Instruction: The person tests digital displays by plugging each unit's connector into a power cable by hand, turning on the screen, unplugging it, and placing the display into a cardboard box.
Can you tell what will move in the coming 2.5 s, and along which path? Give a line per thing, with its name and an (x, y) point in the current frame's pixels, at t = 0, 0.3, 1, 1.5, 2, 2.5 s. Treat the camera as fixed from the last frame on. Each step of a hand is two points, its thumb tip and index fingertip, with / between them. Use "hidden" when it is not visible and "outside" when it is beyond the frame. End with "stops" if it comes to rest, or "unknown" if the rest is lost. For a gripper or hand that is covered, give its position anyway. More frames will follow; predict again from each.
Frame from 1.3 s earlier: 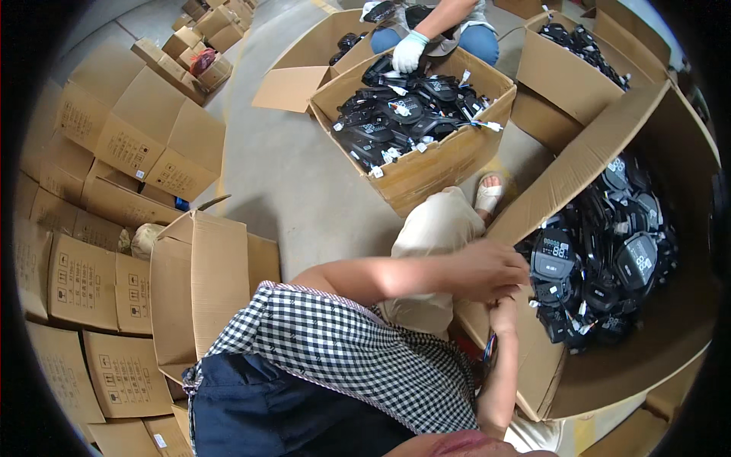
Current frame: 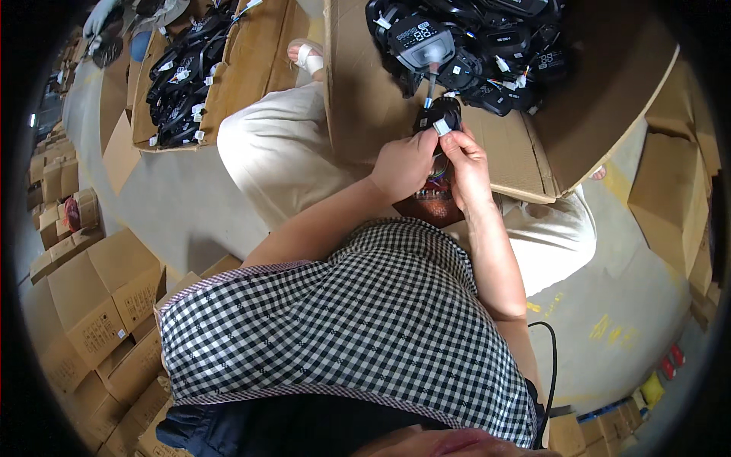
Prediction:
black digital display unit: (440, 117) (437, 126) (411, 135) (412, 137) (424, 133) (439, 133)
power cable with white connector: (442, 127) (455, 131) (474, 163) (430, 201) (661, 334) (477, 63)
black digital display unit with gray panel: (420, 43) (420, 43) (420, 43) (420, 43) (420, 43) (453, 63)
left hand: (430, 153)/(436, 130) (436, 186)/(451, 174) (419, 180)/(429, 163) (419, 208)/(422, 189) (452, 160)/(441, 150) (451, 119)/(446, 128)
right hand: (446, 137)/(439, 135) (455, 140)/(449, 140) (472, 172)/(465, 177) (433, 204)/(435, 215) (625, 318)/(597, 327) (482, 71)/(479, 71)

